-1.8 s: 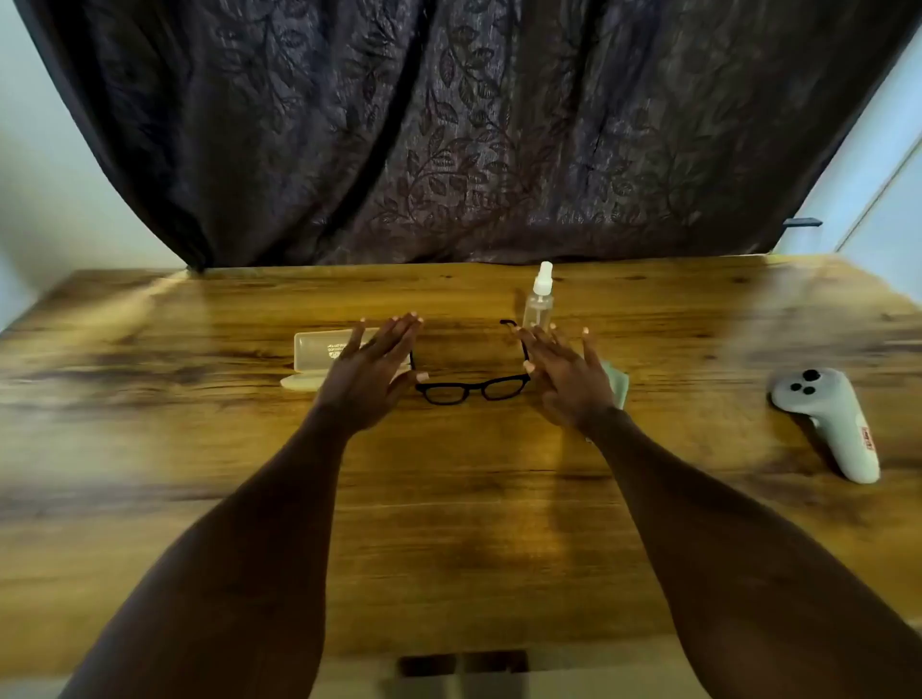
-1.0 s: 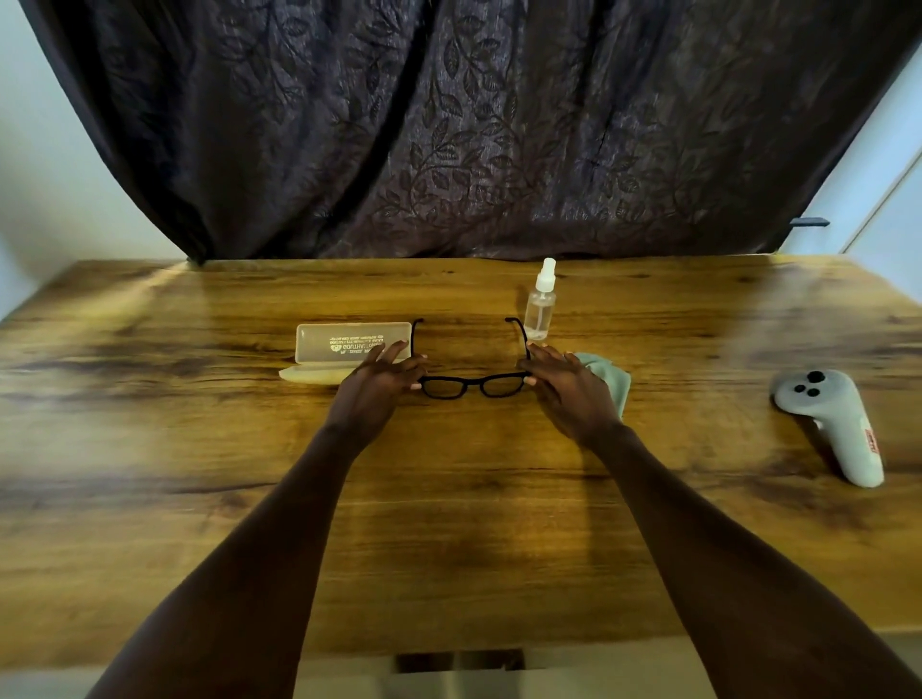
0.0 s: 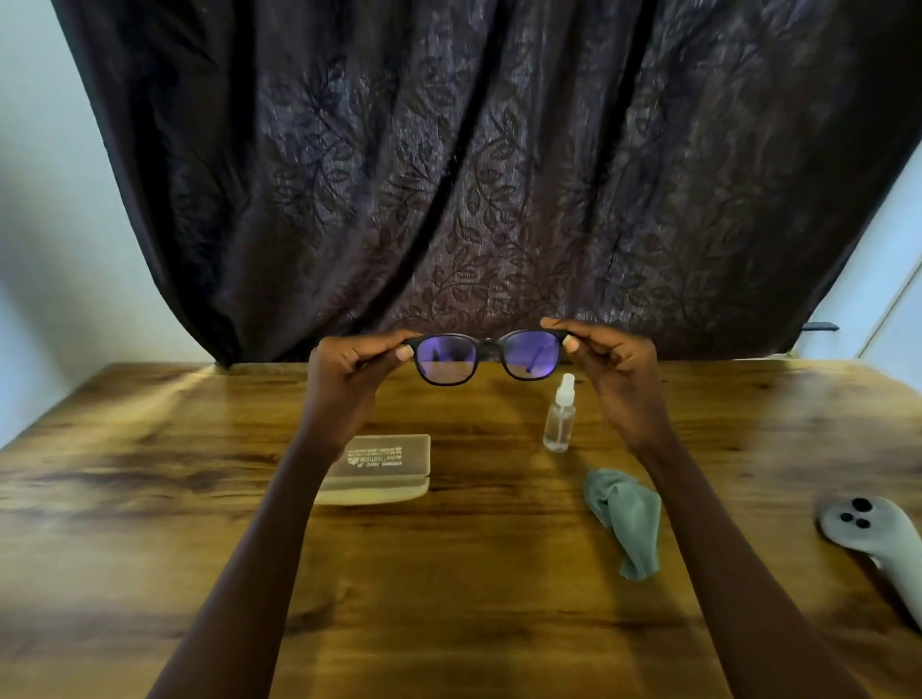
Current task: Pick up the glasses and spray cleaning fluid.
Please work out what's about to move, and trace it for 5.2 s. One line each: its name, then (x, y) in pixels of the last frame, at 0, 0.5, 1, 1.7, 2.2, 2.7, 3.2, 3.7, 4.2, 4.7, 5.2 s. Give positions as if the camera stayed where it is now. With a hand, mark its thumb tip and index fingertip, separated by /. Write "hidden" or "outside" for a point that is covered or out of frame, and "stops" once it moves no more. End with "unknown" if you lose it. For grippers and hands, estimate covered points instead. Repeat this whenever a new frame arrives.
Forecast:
black-framed glasses: (488, 350) (479, 311) (478, 305) (468, 315) (482, 304) (474, 306) (463, 307) (468, 306) (470, 310) (470, 312) (475, 318)
small clear spray bottle: (560, 417) (560, 417) (560, 417) (566, 399) (500, 356) (454, 348) (462, 341) (534, 340) (539, 339) (576, 361) (585, 414)
left hand: (407, 349)/(408, 313) (401, 311)/(399, 289) (402, 306)/(399, 275) (392, 318)/(386, 286) (406, 307)/(401, 276) (396, 311)/(394, 279) (392, 311)/(391, 288) (391, 311)/(392, 278) (392, 315)/(390, 283) (391, 316)/(385, 283) (398, 323)/(391, 290)
right hand: (565, 343)/(558, 312) (551, 307)/(546, 274) (563, 331)/(597, 298) (543, 400)/(584, 365) (474, 376)/(508, 294) (436, 384)/(450, 291) (440, 378)/(458, 288) (515, 356)/(535, 279) (520, 357)/(526, 290) (555, 359)/(595, 314) (557, 419)/(578, 389)

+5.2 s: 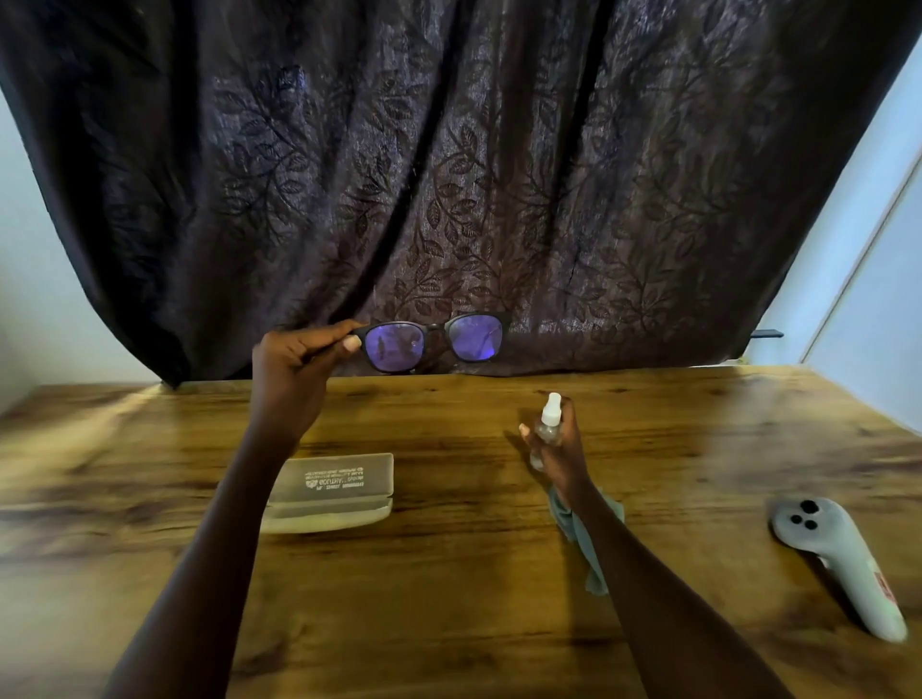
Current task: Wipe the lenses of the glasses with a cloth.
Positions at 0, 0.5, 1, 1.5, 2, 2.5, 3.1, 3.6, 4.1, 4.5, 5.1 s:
black-framed glasses: (434, 334) (435, 331) (443, 344) (437, 340) (423, 333) (438, 331) (450, 329) (458, 341) (448, 335) (443, 340) (452, 334)
pale green cleaning cloth: (582, 536) (582, 536) (558, 538) (358, 372) (320, 342) (340, 334) (340, 332) (350, 333) (358, 336) (350, 378) (376, 342)
left hand: (353, 340)/(346, 306) (355, 336)/(348, 302) (362, 348)/(354, 315) (354, 345)/(347, 312) (342, 343)/(333, 310) (352, 344)/(344, 316) (365, 341)/(359, 311) (370, 348)/(364, 318) (366, 347)/(353, 308) (362, 351)/(349, 317) (364, 345)/(359, 318)
right hand: (522, 432)/(542, 401) (559, 468)/(575, 431) (568, 518)/(568, 520) (402, 355)/(420, 323) (410, 372)/(402, 345) (426, 355)/(414, 332) (415, 346)/(403, 325) (428, 341)/(411, 319) (432, 350)/(416, 326) (441, 382)/(427, 358) (444, 360)/(429, 332)

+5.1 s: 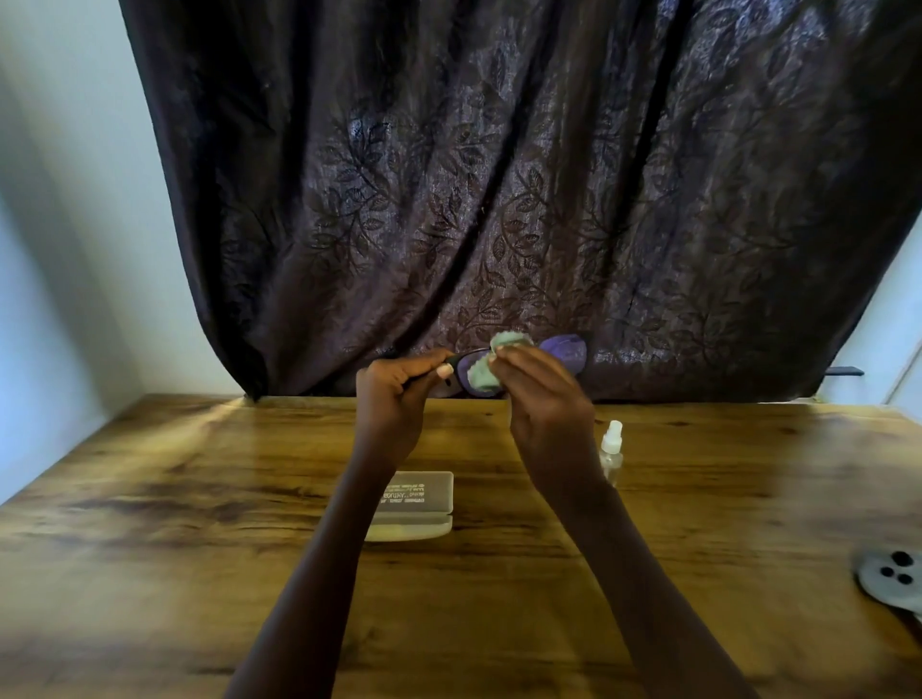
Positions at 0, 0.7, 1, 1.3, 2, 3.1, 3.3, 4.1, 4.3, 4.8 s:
pale green cleaning cloth: (496, 359) (474, 360) (501, 367) (469, 388) (494, 378) (490, 387) (550, 377) (534, 349) (542, 390) (523, 383)
left hand: (441, 366)/(437, 342) (450, 360)/(445, 326) (442, 365)/(436, 333) (445, 370)/(444, 338) (440, 375)/(436, 347) (432, 370)/(426, 337) (424, 369)/(417, 339) (438, 364)/(435, 333) (425, 370)/(420, 336) (428, 365)/(426, 334)
right hand: (514, 383)/(502, 356) (476, 384)/(467, 367) (522, 380)/(510, 361) (474, 413)/(462, 398) (510, 398)/(497, 377) (503, 414)/(493, 394) (566, 382)/(560, 360) (554, 373)/(542, 344) (559, 403)/(549, 379) (539, 395)/(529, 379)

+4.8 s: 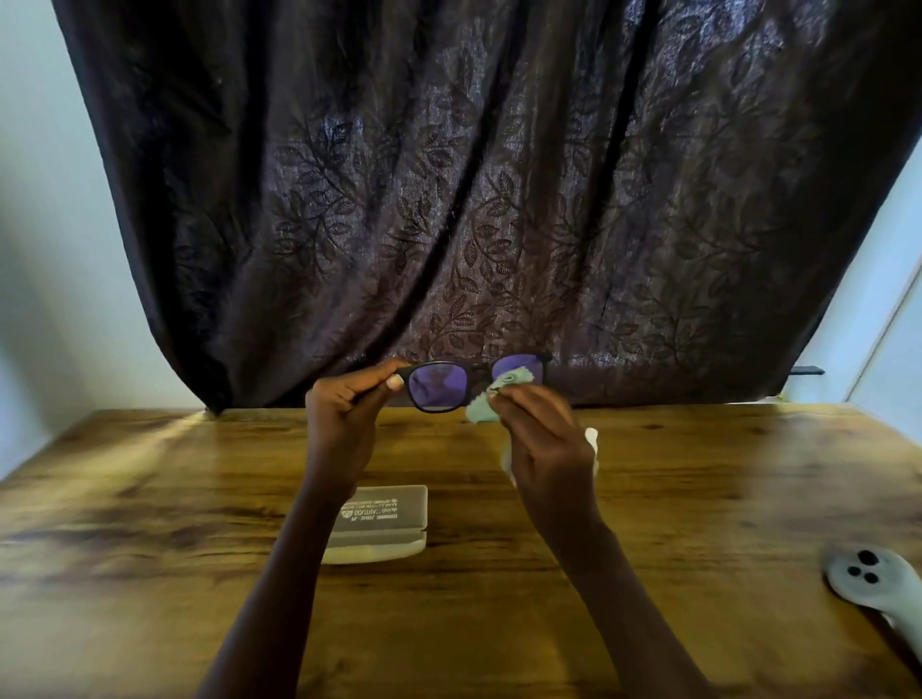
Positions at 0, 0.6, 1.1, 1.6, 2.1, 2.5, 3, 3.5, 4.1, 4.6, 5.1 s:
black-framed glasses: (480, 375) (476, 369) (478, 371) (482, 373) (492, 373) (492, 359) (491, 355) (470, 355) (491, 371) (514, 368) (529, 353)
pale green cleaning cloth: (496, 395) (509, 396) (492, 378) (495, 377) (493, 375) (529, 330) (547, 326) (555, 416) (547, 432) hidden hidden
left hand: (396, 378)/(394, 345) (393, 374)/(390, 340) (396, 374)/(397, 341) (399, 374)/(395, 339) (409, 373)/(406, 342) (407, 367)/(405, 331) (404, 364)/(395, 330) (385, 366)/(375, 330) (417, 382)/(417, 345) (527, 368)/(488, 408) (466, 356)/(454, 409)
right hand: (512, 408)/(502, 391) (527, 410)/(516, 384) (513, 405)/(500, 381) (517, 411)/(502, 382) (522, 391)/(507, 365) (558, 359)/(541, 321) (566, 347)/(554, 318) (566, 394)/(564, 370) (559, 383)/(551, 383) (507, 410)/(506, 403) (486, 386)/(488, 400)

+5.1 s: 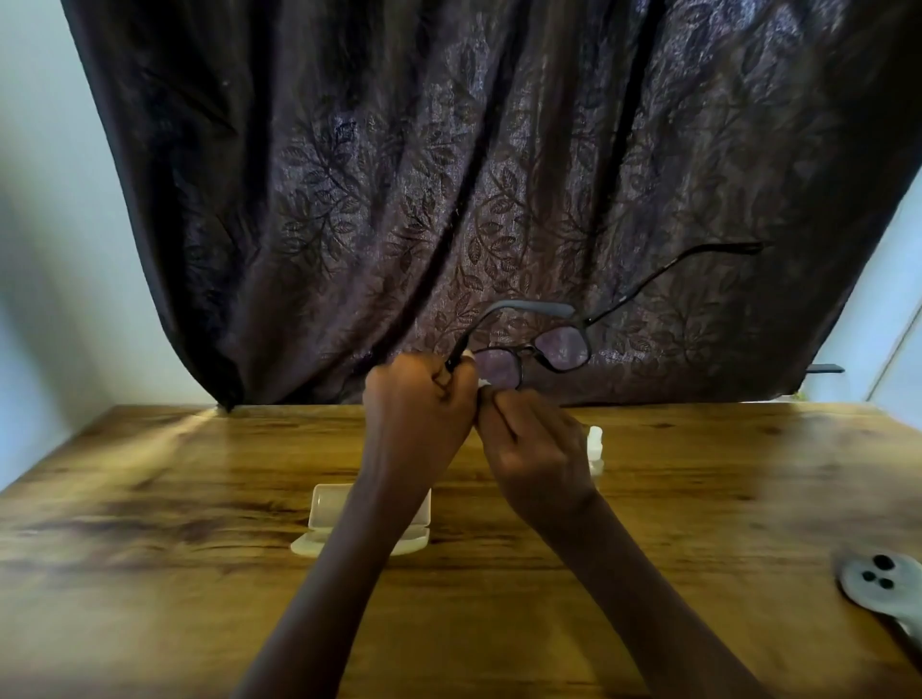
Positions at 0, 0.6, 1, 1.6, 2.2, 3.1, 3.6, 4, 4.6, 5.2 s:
black-framed glasses: (526, 352) (519, 365) (535, 345) (516, 333) (517, 340) (508, 346) (516, 342) (511, 344) (521, 340) (509, 354)
pale green cleaning cloth: hidden (518, 425) (475, 347) (471, 378) (493, 357) (489, 375) (496, 358) (495, 368) (490, 351) (461, 385)
left hand: (463, 355)/(449, 407) (447, 359)/(457, 402) (459, 341)/(465, 378) (450, 340)/(455, 377) (452, 353)/(457, 380) (446, 354)/(447, 382) (448, 351)/(454, 377) (446, 354)/(448, 379) (451, 351)/(451, 380) (440, 362)/(443, 390)
right hand: (482, 385)/(485, 399) (509, 383)/(523, 376) (474, 371)/(479, 348) (485, 403)/(483, 370) (504, 387)/(506, 355) (492, 406)/(493, 371) (497, 391)/(501, 358) (493, 411)/(494, 373) (479, 378)/(480, 357) (463, 424)/(456, 392)

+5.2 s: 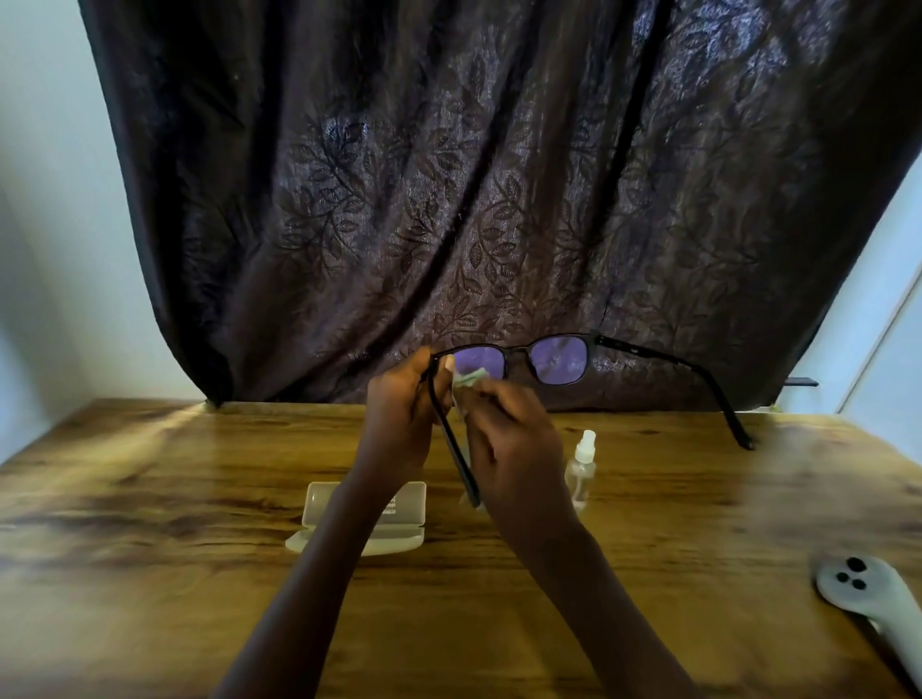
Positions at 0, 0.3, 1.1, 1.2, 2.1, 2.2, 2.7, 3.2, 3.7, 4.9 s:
black-framed glasses: (516, 355) (521, 352) (528, 357) (526, 351) (503, 363) (508, 356) (517, 353) (513, 351) (503, 357) (497, 353)
pale green cleaning cloth: (468, 383) (482, 358) (489, 359) (469, 360) (559, 364) (561, 343) (553, 347) (545, 358) (552, 389) (549, 375)
left hand: (448, 361)/(451, 388) (455, 361)/(454, 387) (457, 361)/(458, 391) (459, 351)/(455, 384) (433, 359)/(432, 394) (435, 360)/(440, 390) (446, 359)/(444, 387) (441, 352)/(438, 384) stops
right hand: (469, 422)/(464, 390) (478, 389)/(480, 360) (490, 387)/(492, 359) (472, 374)/(476, 354) (566, 376)/(569, 360) (569, 364)/(569, 341) (560, 363)/(562, 342) (554, 387)/(547, 356) (566, 405)/(554, 373) (566, 399)/(549, 364)

